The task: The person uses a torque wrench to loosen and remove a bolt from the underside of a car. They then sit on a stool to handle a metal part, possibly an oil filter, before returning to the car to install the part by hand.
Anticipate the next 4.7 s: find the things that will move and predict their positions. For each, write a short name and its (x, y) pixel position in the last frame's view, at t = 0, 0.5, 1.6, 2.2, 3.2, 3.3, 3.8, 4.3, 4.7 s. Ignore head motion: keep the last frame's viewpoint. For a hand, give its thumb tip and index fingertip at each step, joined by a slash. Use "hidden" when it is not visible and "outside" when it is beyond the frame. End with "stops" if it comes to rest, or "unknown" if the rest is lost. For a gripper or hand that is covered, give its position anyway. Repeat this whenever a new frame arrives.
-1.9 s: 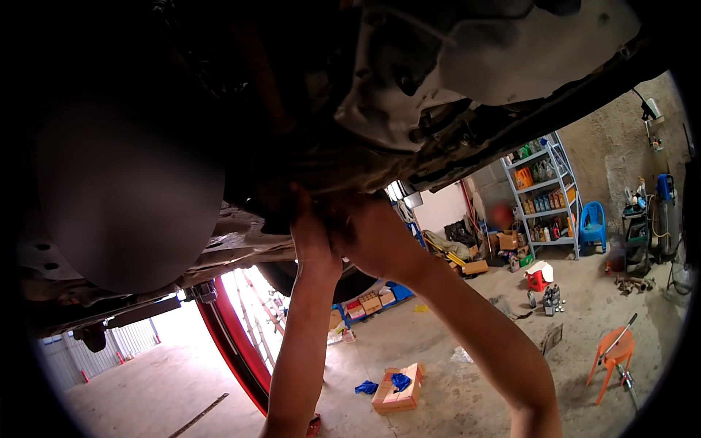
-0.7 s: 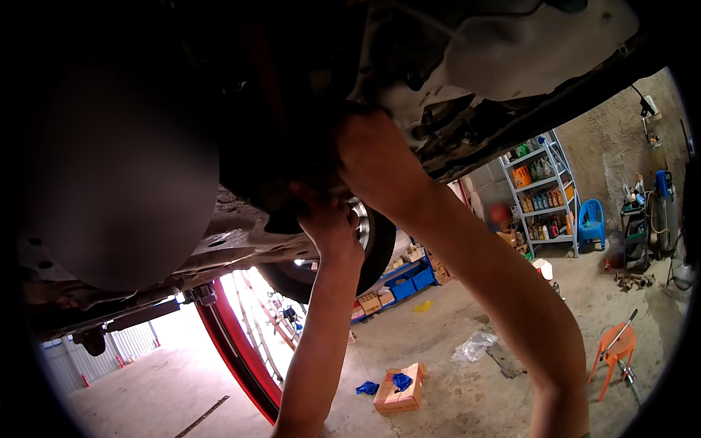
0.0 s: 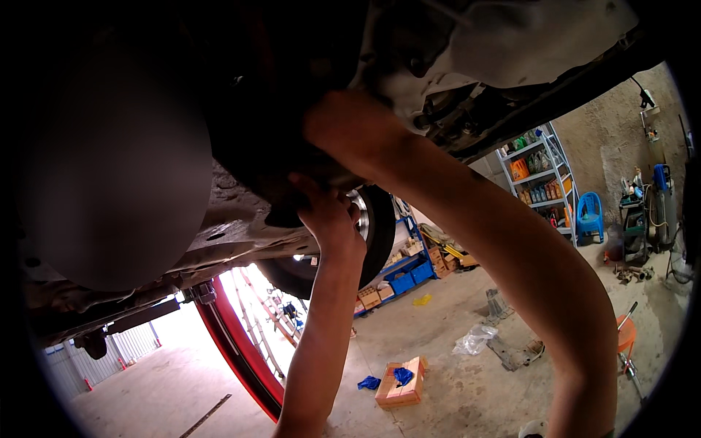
left hand: (295, 171)/(327, 187) (297, 170)/(323, 177) (309, 167)/(339, 174) (320, 168)/(336, 164) (312, 189)/(331, 164) (311, 191)/(329, 166) (312, 192)/(329, 168) (315, 192)/(331, 169) (319, 191)/(333, 170)
right hand: (327, 136)/(321, 128) (328, 133)/(320, 126) (331, 140)/(330, 137) (327, 143)/(325, 141) (318, 143)/(320, 144) (315, 144)/(319, 145) (316, 133)/(318, 132) (309, 127)/(324, 109) (309, 126)/(323, 109)

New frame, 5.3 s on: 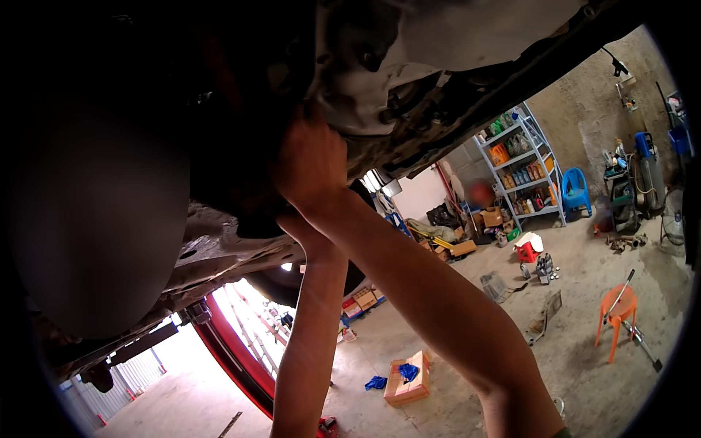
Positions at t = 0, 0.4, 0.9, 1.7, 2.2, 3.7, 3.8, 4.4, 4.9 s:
right hand: (272, 138)/(288, 114) (280, 143)/(288, 123) (281, 140)/(291, 126) (275, 139)/(290, 125) (288, 146)/(290, 123) (280, 136)/(292, 123) (278, 138)/(288, 125) (280, 144)/(283, 128) (283, 144)/(283, 130)

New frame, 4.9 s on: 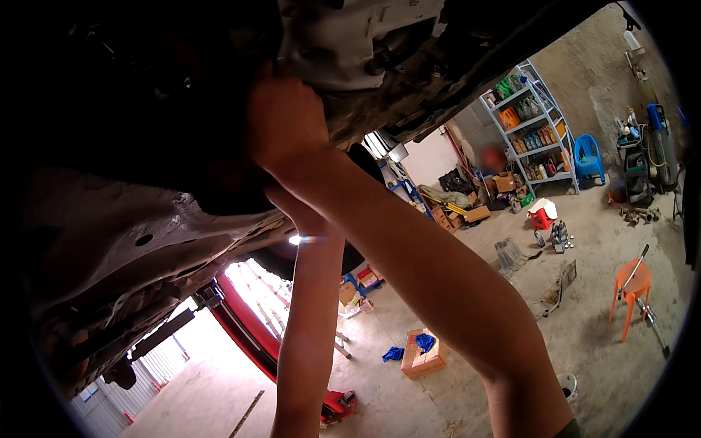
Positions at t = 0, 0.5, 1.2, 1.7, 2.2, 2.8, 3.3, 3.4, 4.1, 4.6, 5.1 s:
small metal bolt: hidden hidden hidden hidden hidden hidden (407, 310) (399, 296) (320, 155) (324, 152) (325, 150)
left hand: (275, 175)/(299, 155) (273, 175)/(299, 154) (270, 173)/(297, 151) (260, 174)/(289, 153) (257, 180)/(288, 159) (376, 271)/(417, 272) (384, 296)/(405, 303) (351, 261)/(368, 274) (289, 161)/(314, 178) (291, 162)/(316, 174) (290, 160)/(304, 175)
right hand: (262, 112)/(261, 97) (261, 114)/(258, 107) (265, 111)/(264, 94) (256, 110)/(256, 100) (254, 120)/(254, 105) (410, 315)/(407, 298) (406, 312)/(406, 306) (374, 254)/(376, 250) (331, 151)/(326, 150) (341, 150)/(329, 150) (334, 153)/(328, 148)

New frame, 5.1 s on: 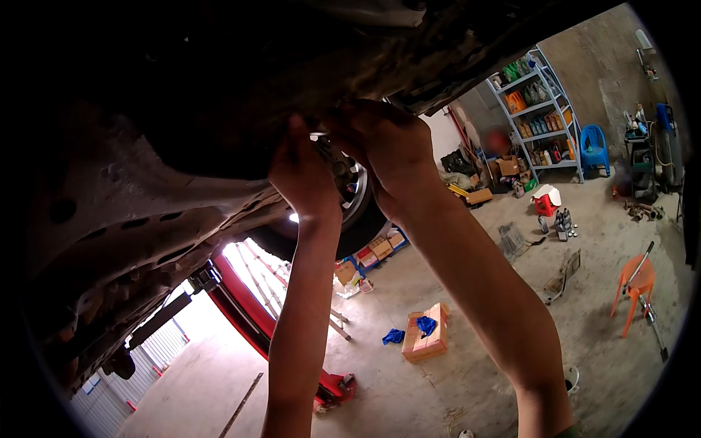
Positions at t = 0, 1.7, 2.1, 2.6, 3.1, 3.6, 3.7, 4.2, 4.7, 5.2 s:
small metal bolt: (341, 105) (357, 104) (345, 95) (337, 97) stops
left hand: (295, 118)/(312, 138) (284, 110)/(304, 105) (280, 109)/(307, 111) (287, 115)/(310, 116) (289, 120)/(313, 126) (291, 121)/(314, 141) (291, 121)/(314, 143) (293, 122)/(313, 151) (291, 121)/(316, 135) (289, 123)/(315, 135)
right hand: (352, 107)/(343, 104) (358, 117)/(364, 110) (353, 106)/(356, 98) (342, 108)/(352, 98) (341, 111)/(345, 110) (350, 100)/(336, 113) (350, 101)/(333, 114) (348, 110)/(330, 119) (349, 105)/(331, 113) (351, 103)/(324, 114)

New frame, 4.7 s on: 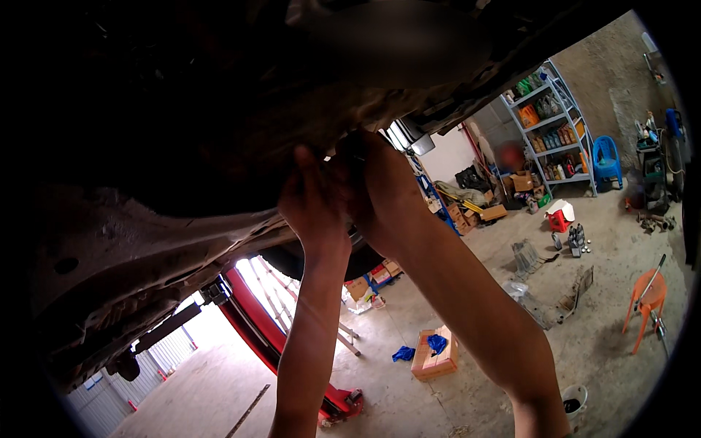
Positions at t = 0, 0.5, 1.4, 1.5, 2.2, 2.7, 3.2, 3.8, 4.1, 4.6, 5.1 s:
left hand: (299, 149)/(326, 163) (297, 151)/(325, 162) (309, 174)/(370, 172) (329, 168)/(373, 167) (346, 153)/(372, 159) (288, 147)/(312, 163) (292, 145)/(315, 162) (294, 145)/(315, 163) (293, 146)/(316, 163) (296, 146)/(317, 168) (311, 160)/(324, 173)
right hand: (359, 133)/(340, 142) (361, 130)/(333, 143) (377, 228)/(368, 205) (380, 226)/(371, 202) (406, 171)/(404, 155) (399, 101)/(400, 93) (408, 92)/(399, 97) (408, 92)/(388, 102) (401, 90)/(380, 95) (401, 91)/(383, 98) (391, 125)/(379, 133)

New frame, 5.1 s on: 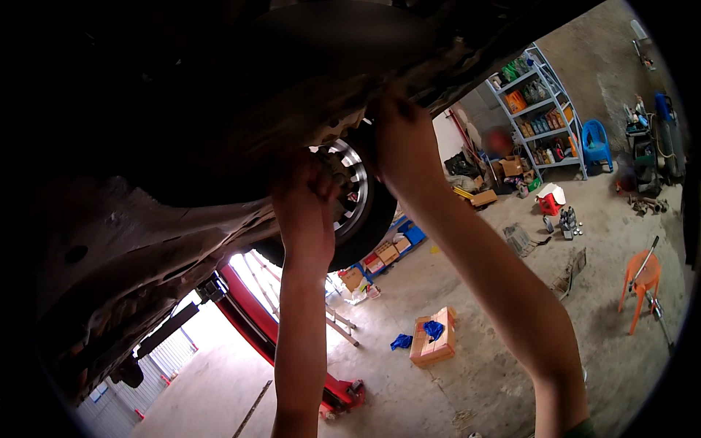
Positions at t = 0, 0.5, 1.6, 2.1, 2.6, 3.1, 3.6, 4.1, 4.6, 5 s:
left hand: (297, 151)/(310, 162) (299, 201)/(315, 176) (391, 418)/(403, 419) (392, 427)/(404, 430) (393, 430)/(406, 432) (395, 432)/(408, 435) (397, 434)/(410, 436) (402, 433)/(413, 435) (405, 435)/(414, 436) (407, 436)/(417, 435)
right hand: (371, 113)/(361, 122) (317, 223)/(312, 208) (264, 164)/(258, 179) (265, 169)/(262, 166) (270, 169)/(265, 162) (272, 170)/(262, 179) (272, 165)/(260, 180) (268, 165)/(257, 172) stops

